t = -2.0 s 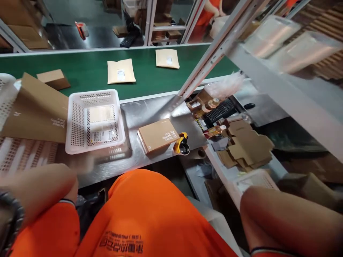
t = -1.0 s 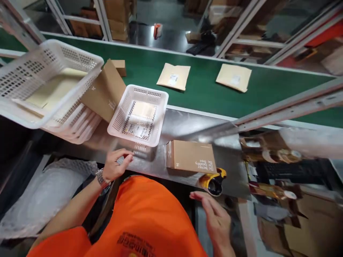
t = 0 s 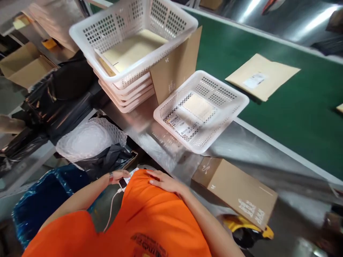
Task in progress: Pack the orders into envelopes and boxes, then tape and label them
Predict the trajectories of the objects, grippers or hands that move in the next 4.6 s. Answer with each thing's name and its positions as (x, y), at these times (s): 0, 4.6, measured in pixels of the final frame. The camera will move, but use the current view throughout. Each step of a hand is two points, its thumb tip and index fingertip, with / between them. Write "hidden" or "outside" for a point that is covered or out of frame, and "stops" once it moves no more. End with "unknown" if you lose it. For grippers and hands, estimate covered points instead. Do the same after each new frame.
white shipping label: (181, 126) (251, 229)
left hand: (133, 177)/(130, 177) outside/(235, 243)
right hand: (150, 180)/(147, 174) outside/(238, 255)

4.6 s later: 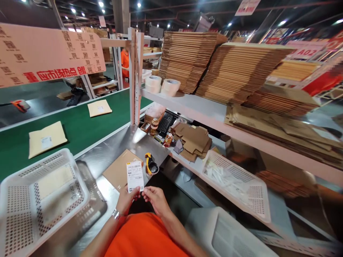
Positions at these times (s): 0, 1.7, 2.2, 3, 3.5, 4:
small printed cardboard box: (122, 171) (122, 171) (122, 171) (130, 183) stops
white shipping label: (135, 176) (162, 177) (131, 173) (129, 175) (130, 180) (132, 178)
left hand: (141, 186)/(139, 190) (158, 176)/(159, 178) (131, 182)/(136, 187) (122, 194)/(120, 194) (130, 184)/(129, 172) (135, 177)/(130, 167)
right hand: (143, 189)/(142, 193) (163, 177)/(159, 177) (134, 176)/(132, 176) (130, 180)/(135, 182) (131, 184)/(135, 188) unknown

